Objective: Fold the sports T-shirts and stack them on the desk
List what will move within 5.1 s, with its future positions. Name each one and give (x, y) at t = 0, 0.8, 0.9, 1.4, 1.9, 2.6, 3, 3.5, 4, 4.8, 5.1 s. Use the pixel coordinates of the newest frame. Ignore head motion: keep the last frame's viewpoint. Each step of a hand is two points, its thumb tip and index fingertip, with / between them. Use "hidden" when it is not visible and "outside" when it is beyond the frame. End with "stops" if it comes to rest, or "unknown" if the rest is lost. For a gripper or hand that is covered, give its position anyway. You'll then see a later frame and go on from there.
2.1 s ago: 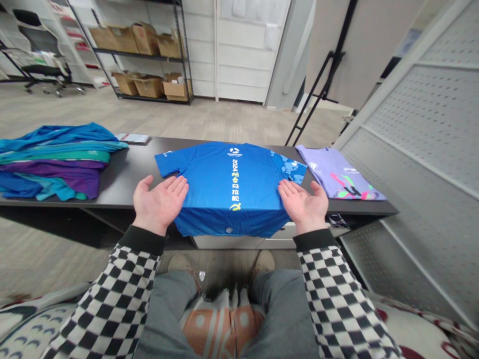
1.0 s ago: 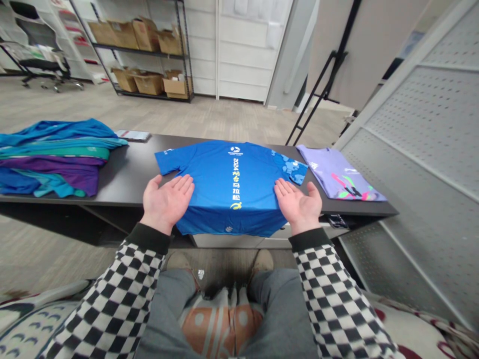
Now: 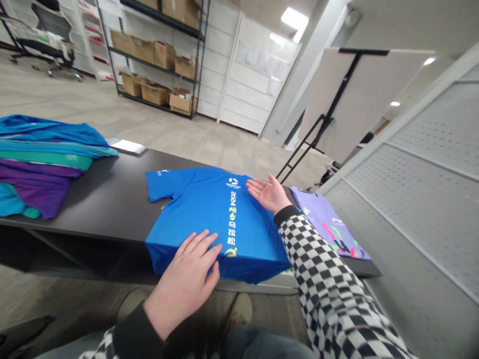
left hand: (215, 261)/(224, 248) (209, 264)/(224, 248) (209, 264)/(224, 248) (210, 264)/(223, 249) (176, 220)/(184, 205) (172, 222)/(173, 208) (168, 217)/(171, 207) (161, 209)/(164, 198) stops
right hand: (268, 175)/(255, 177) (269, 168)/(259, 171) (269, 164)/(260, 167) (246, 191)/(250, 181) (240, 191)/(244, 180) (235, 190)/(243, 179) (232, 195)/(239, 183) (232, 194)/(239, 183) (245, 181)/(248, 173) (296, 197)/(299, 201) (284, 177)/(281, 181)

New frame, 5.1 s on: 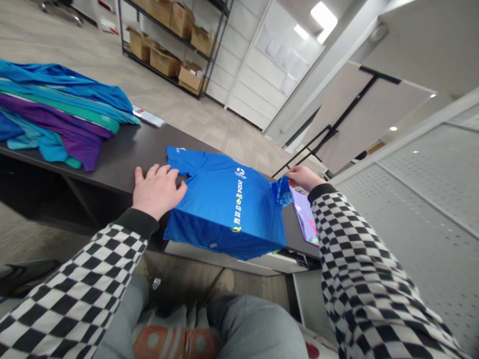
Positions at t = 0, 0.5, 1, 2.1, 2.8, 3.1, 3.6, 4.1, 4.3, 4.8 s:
blue sports T-shirt with white and yellow print: (231, 203) (221, 203) (225, 204) (227, 202) (226, 205) (229, 206) (222, 207) (216, 204) (216, 203) (219, 207)
left hand: (184, 182)/(181, 171) (183, 181)/(182, 175) (183, 182)/(182, 175) (273, 240)/(272, 243) (263, 247)/(246, 239) (268, 244)/(256, 239) (249, 188)/(240, 182) (236, 174)/(233, 175) (229, 174)/(227, 175) (264, 187)/(263, 179)
right hand: (287, 175)/(283, 178) (230, 176)/(229, 175) (278, 197)/(273, 194) (276, 209)/(273, 205) stops

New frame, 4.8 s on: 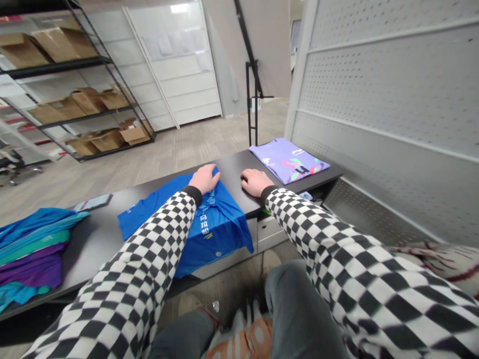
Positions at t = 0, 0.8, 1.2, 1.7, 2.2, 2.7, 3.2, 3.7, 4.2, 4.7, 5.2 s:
left hand: (218, 173)/(216, 167) (217, 165)/(216, 159) (207, 159)/(206, 164) (192, 187)/(190, 191) (200, 198)/(198, 200) (240, 219)/(238, 226) (229, 224)/(228, 230) (229, 230)/(227, 233) (228, 234)/(225, 236) (227, 227)/(224, 231) (219, 232)/(218, 235)

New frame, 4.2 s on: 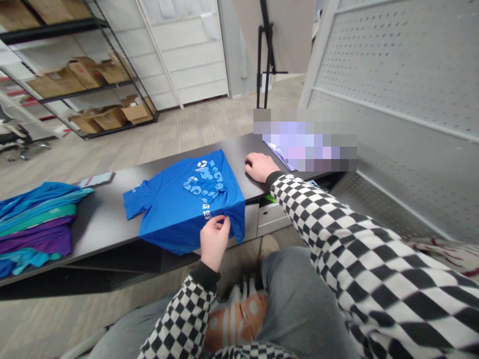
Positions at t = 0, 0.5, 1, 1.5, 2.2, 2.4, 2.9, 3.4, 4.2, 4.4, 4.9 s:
blue sports T-shirt with white and yellow print: (198, 199) (197, 200) (196, 202) (197, 199) (197, 199) (197, 199) (197, 199) (200, 194) (201, 185) (202, 187) (202, 191)
left hand: (229, 217)/(226, 219) (228, 211)/(226, 214) (220, 215)/(219, 218) (222, 189)/(218, 174) unknown
right hand: (248, 165)/(245, 163) (248, 165)/(245, 163) (248, 165)/(245, 163) (248, 165)/(245, 163) (223, 163)/(219, 161) (215, 165)/(213, 164) (215, 154)/(212, 152) (214, 153)/(212, 152) (216, 153)/(212, 152) (214, 147)/(215, 152) (217, 156)/(220, 158)

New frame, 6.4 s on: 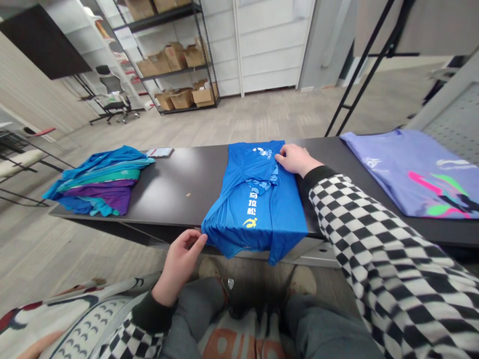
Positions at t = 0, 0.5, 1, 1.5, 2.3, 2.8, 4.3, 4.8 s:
left hand: (205, 235)/(202, 239) (206, 236)/(204, 238) (232, 263)/(229, 268) (219, 234)/(217, 238) (239, 252)/(236, 254) (229, 251)/(229, 255) (252, 175)/(249, 160) (240, 162)/(240, 152)
right hand: (276, 155)/(278, 159) (276, 156)/(278, 159) (276, 155)/(278, 159) (276, 156)/(279, 159) (281, 151)/(282, 155) (281, 155)/(282, 158) (282, 153)/(279, 154) (280, 153)/(277, 148)

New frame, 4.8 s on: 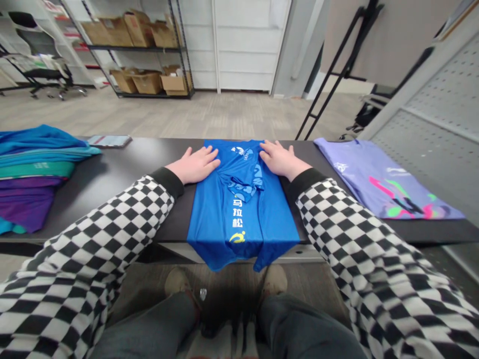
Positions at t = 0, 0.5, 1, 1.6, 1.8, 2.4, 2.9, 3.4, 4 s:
left hand: (219, 159)/(219, 148) (218, 159)/(216, 146) (220, 162)/(219, 150) (191, 243)/(200, 230) (179, 243)/(191, 232) (222, 243)/(218, 243) (216, 240)/(214, 248) (216, 242)/(221, 229) (204, 250)/(221, 227)

